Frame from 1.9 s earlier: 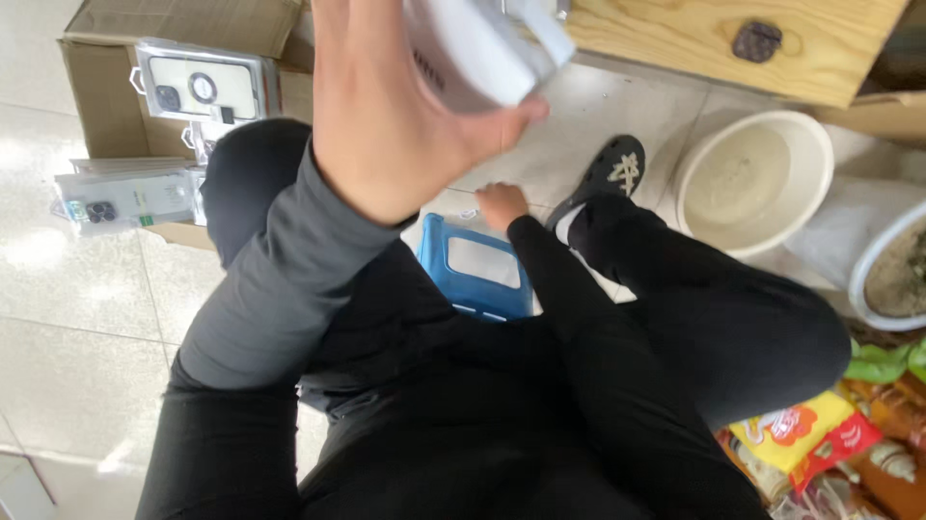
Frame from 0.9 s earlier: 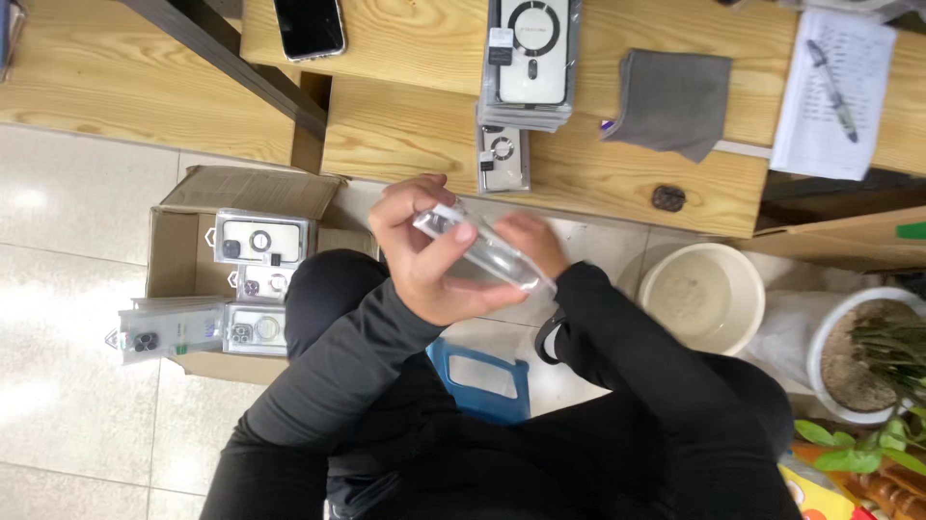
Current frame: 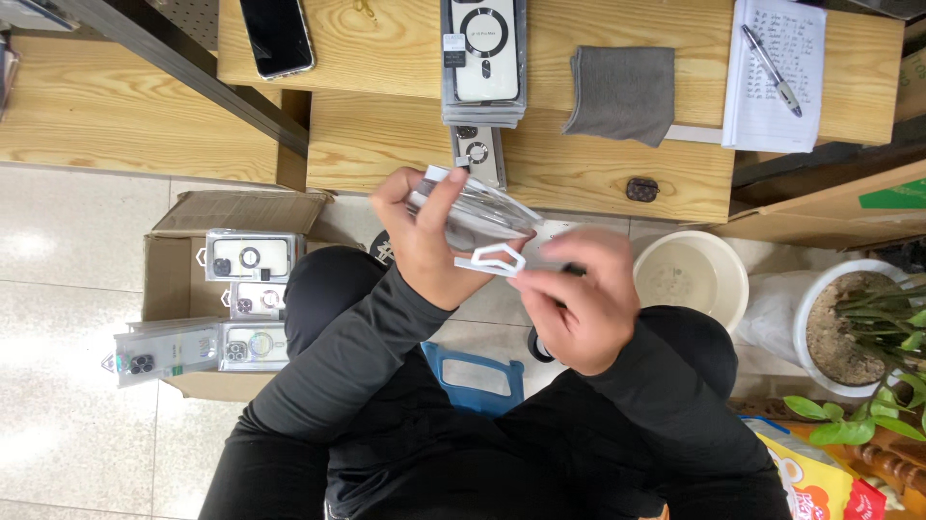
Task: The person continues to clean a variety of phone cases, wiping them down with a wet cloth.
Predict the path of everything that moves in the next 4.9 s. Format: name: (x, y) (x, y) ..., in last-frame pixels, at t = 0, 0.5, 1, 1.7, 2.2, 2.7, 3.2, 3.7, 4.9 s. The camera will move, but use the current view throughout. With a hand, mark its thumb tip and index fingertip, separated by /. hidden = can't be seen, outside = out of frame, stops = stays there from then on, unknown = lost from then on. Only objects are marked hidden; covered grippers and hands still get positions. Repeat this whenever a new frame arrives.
packaged silver-trim phone case: (482, 211) (492, 225) (499, 226) (499, 221) (505, 223) (496, 226) (500, 235) (479, 245) (479, 265)
white plastic hang tab: (495, 260) (510, 214) (515, 203) (508, 191) (526, 196) (506, 190) (512, 190) (496, 181) (520, 164)
left hand: (521, 231)/(460, 179) (526, 233)/(489, 205) (528, 239)/(496, 176) (528, 248)/(507, 211) (525, 254)/(518, 188) (521, 243)/(504, 177) (500, 206)/(491, 197) (479, 195)/(470, 181) (470, 226)/(521, 177)
right hand: (528, 268)/(523, 280) (538, 231)/(542, 231) (533, 218)/(534, 211) (556, 219)/(533, 222) (543, 202)/(542, 203) (525, 210)/(515, 203) (531, 211)/(542, 193) (510, 222)/(521, 193) (530, 206)/(528, 205)

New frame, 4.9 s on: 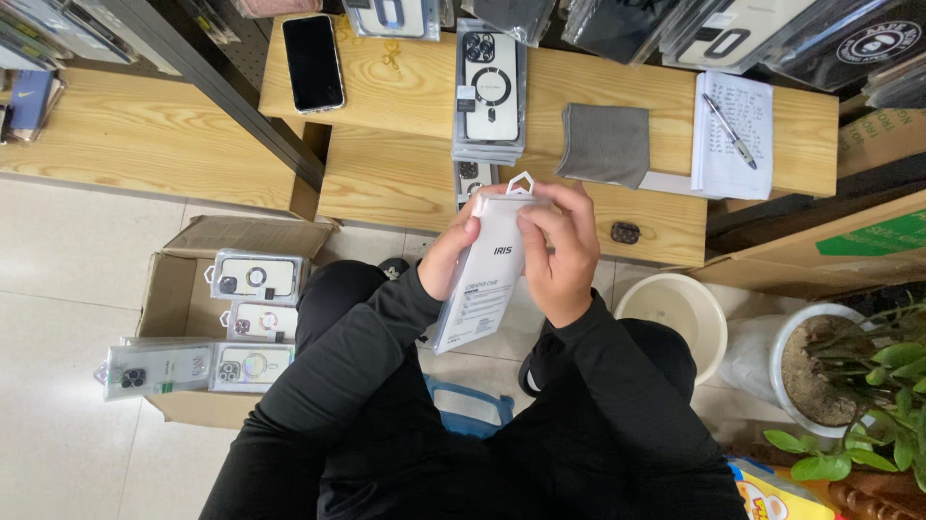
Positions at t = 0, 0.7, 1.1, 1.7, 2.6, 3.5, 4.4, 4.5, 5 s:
packaged silver-trim phone case: (483, 270) (486, 292) (488, 310) (430, 233) (416, 149) (417, 99) (431, 96) stops
white plastic hang tab: (521, 185) (525, 207) (533, 227) (429, 135) (409, 78) (425, 35) hidden hidden hidden
packaged black-trim phone case: (491, 87) (491, 87) (491, 87) (491, 87) (570, 140) (531, 162) (513, 273) stops
left hand: (478, 234)/(521, 199) (495, 251)/(524, 222) (509, 269)/(531, 239) (397, 172)/(446, 158) (446, 109)/(399, 99) (454, 111)/(435, 95) (505, 225)/(548, 242) (506, 227)/(546, 250) (501, 232)/(540, 256)
right hand: (529, 220)/(527, 219) (522, 234)/(535, 233) (541, 252)/(544, 267) (536, 171)/(547, 169) (595, 185)/(594, 194) (545, 219)/(544, 222) (553, 228)/(543, 213) (558, 226)/(548, 213) (561, 232)/(552, 244)

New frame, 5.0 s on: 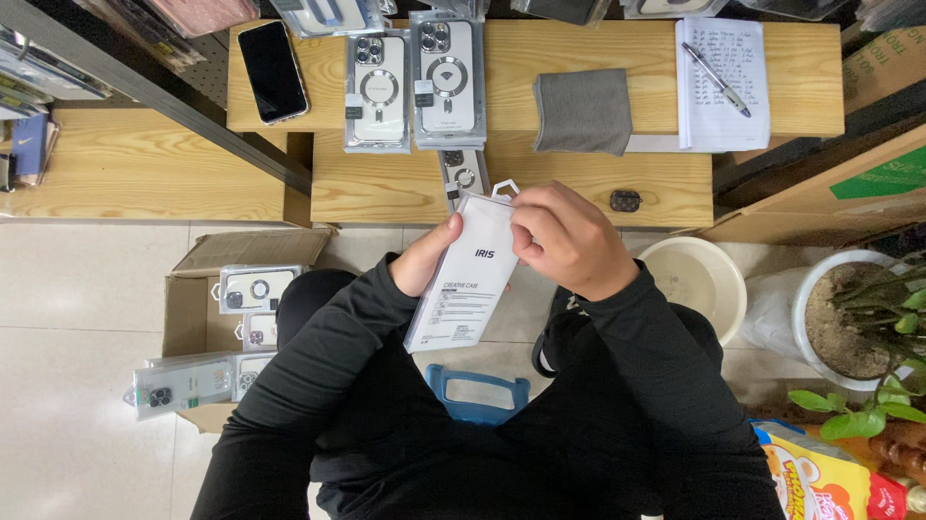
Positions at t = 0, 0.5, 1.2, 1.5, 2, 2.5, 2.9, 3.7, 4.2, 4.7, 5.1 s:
packaged black-trim phone case: (466, 273) (468, 271) (473, 255) (465, 259) (462, 256) (456, 261) (462, 269) (467, 265) (471, 273) (467, 282) (459, 268)
left hand: (467, 223)/(515, 242) (466, 225)/(519, 230) (450, 304)/(515, 238) (463, 322)/(522, 241) (474, 334)/(511, 247) (468, 296)/(521, 221) (453, 249)/(507, 189) (463, 234)/(497, 179) (473, 241)/(493, 175) (483, 248)/(503, 184) (468, 229)/(498, 178)
right hand: (527, 215)/(518, 229) (553, 200)/(529, 208) (521, 238)/(519, 250) (518, 242)/(517, 254) (516, 248)/(520, 251) (517, 222)/(529, 221) (511, 224)/(509, 223) (508, 219)/(503, 227) (509, 220)/(517, 196) (509, 229)/(507, 211) (510, 209)/(519, 190)

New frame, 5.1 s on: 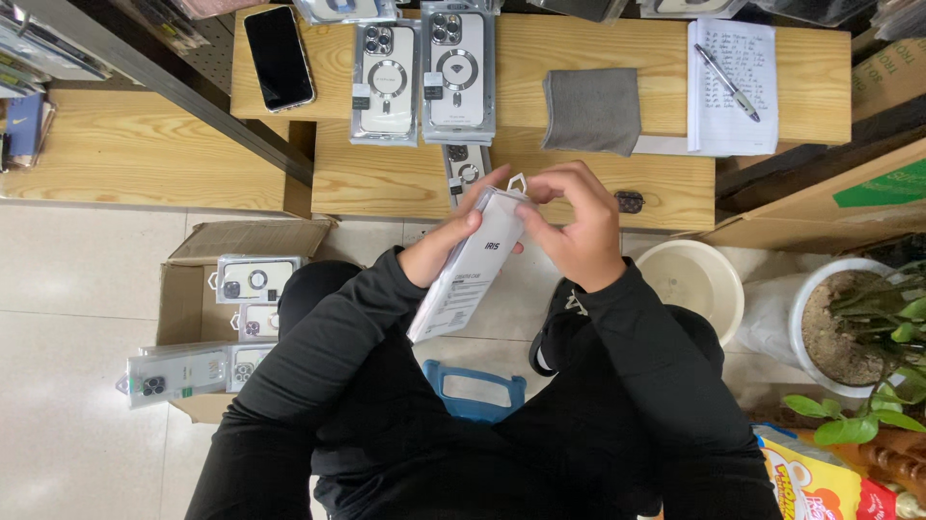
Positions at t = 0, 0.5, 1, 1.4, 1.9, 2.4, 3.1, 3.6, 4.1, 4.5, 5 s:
packaged black-trim phone case: (470, 264) (465, 254) (450, 223) (431, 221) (458, 108) (454, 76) (445, 80) stops
packaged pale metallic-trim phone case: (457, 71) (457, 71) (457, 71) (470, 77) (569, 142) (544, 154) (450, 269) (464, 280) (470, 283) (467, 272) (473, 267)
left hand: (479, 225)/(508, 175) (485, 203)/(498, 179) (466, 175)/(438, 168) (451, 166)/(414, 165) (501, 67)/(426, 33) (461, 90)/(445, 78) (449, 203)/(516, 224) (464, 222)/(521, 253) (465, 289)/(527, 218) (449, 327)/(511, 238) (466, 354)/(515, 269)
right hand: (521, 206)/(531, 188) (507, 208)/(514, 193) (483, 134)/(509, 125) (492, 110)/(502, 121) (588, 195)/(590, 206) (538, 234)/(555, 223) (518, 215)/(503, 193) (535, 216)/(515, 226) (555, 216)/(529, 231) (542, 244)/(525, 260) (531, 256)/(530, 264)

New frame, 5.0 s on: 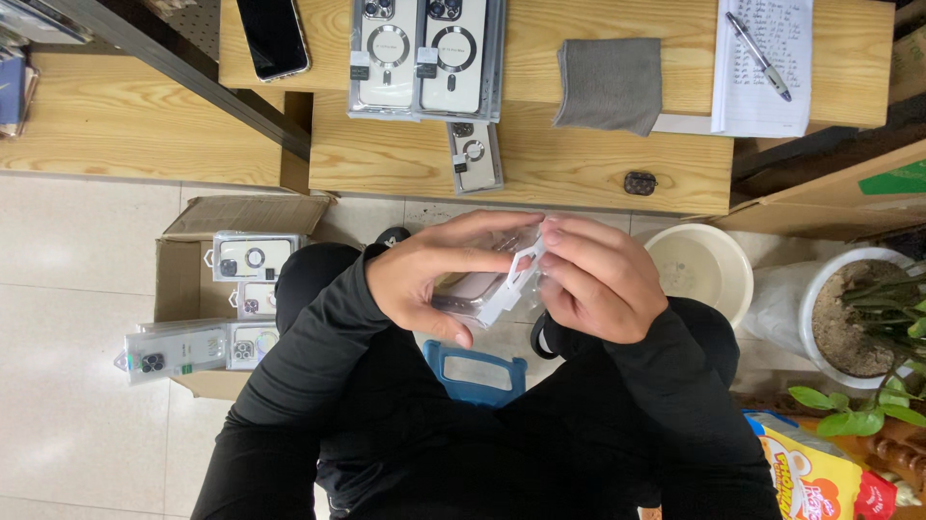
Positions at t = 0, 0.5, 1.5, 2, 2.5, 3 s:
left hand: (471, 356)/(526, 267) (480, 358)/(529, 296) (481, 347)/(525, 258) (469, 286)/(534, 218) (464, 263)/(519, 208) (470, 242)/(507, 198)
right hand: (545, 253)/(542, 262) (547, 286)/(555, 284) (536, 246)/(540, 252) (546, 217)/(547, 211) (522, 229)/(524, 228) (513, 218)/(511, 216)

